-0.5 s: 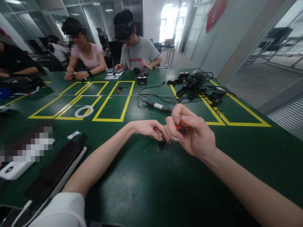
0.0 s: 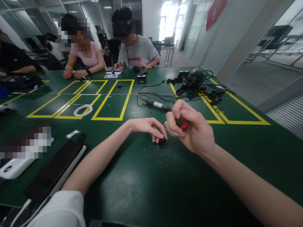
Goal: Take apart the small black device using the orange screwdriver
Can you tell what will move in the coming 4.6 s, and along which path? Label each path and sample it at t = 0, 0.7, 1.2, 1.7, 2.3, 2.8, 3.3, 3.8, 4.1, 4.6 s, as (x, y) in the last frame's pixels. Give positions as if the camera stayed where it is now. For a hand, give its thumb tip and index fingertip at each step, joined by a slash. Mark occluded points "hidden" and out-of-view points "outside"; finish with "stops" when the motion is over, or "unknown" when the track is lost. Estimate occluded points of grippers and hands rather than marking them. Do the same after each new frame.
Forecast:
left hand: (165, 140)/(166, 140) (162, 147)/(164, 140) (161, 146)/(162, 141) (158, 146)/(162, 142) unknown
right hand: (176, 110)/(181, 120) (174, 106)/(172, 125) (174, 109)/(174, 129) (176, 108)/(181, 129) (184, 110)/(182, 123) (181, 111)/(182, 126) (181, 109)/(183, 129) (183, 112)/(177, 123) (183, 111)/(175, 123) (178, 114)/(175, 124)

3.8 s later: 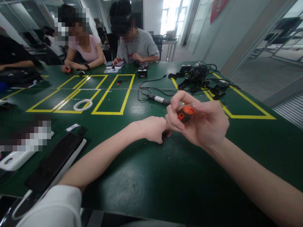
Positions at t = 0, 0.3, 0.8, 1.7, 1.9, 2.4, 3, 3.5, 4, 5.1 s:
right hand: (188, 99)/(180, 112) (188, 99)/(178, 113) (182, 103)/(178, 114) (187, 101)/(174, 109) (180, 103)/(175, 116) (189, 99)/(173, 115) (184, 97)/(178, 123) (191, 98)/(176, 116) (185, 99)/(179, 116) (185, 99)/(183, 119)

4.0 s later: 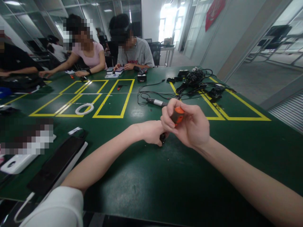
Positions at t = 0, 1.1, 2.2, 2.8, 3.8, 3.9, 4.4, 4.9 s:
orange and black screwdriver: (176, 120) (179, 118) (182, 118) (176, 119) (175, 120) (175, 119) (178, 118) (173, 116)
right hand: (180, 103)/(176, 118) (180, 102)/(179, 121) (178, 102)/(184, 126) (180, 105)/(178, 117) (179, 105)/(174, 112) (176, 102)/(176, 114) (167, 113)/(176, 118) (160, 117)/(167, 121)

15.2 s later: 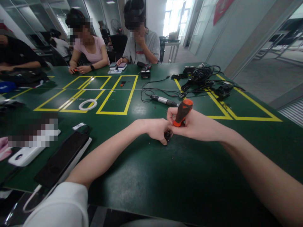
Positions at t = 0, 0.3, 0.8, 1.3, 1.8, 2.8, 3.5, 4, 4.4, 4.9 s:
orange and black screwdriver: (178, 120) (179, 122) (182, 122) (180, 122) (178, 122) (181, 122) (183, 127) (179, 126) (178, 125) (186, 126)
left hand: (165, 145)/(165, 138) (165, 145)/(166, 139) (165, 144)/(166, 139) (164, 145)/(167, 138) (164, 145)/(166, 139) (165, 144)/(167, 139) (164, 144)/(168, 139) (166, 146)/(170, 139) (166, 145)/(170, 141) (165, 146)/(171, 142)
right hand: (172, 132)/(173, 127) (169, 130)/(174, 128) (171, 132)/(173, 128) (173, 133)/(171, 127) (173, 134)/(170, 128) (169, 131)/(175, 127) (171, 137)/(174, 132) (173, 138)/(174, 133) (168, 138)/(172, 130) (170, 135)/(175, 135)

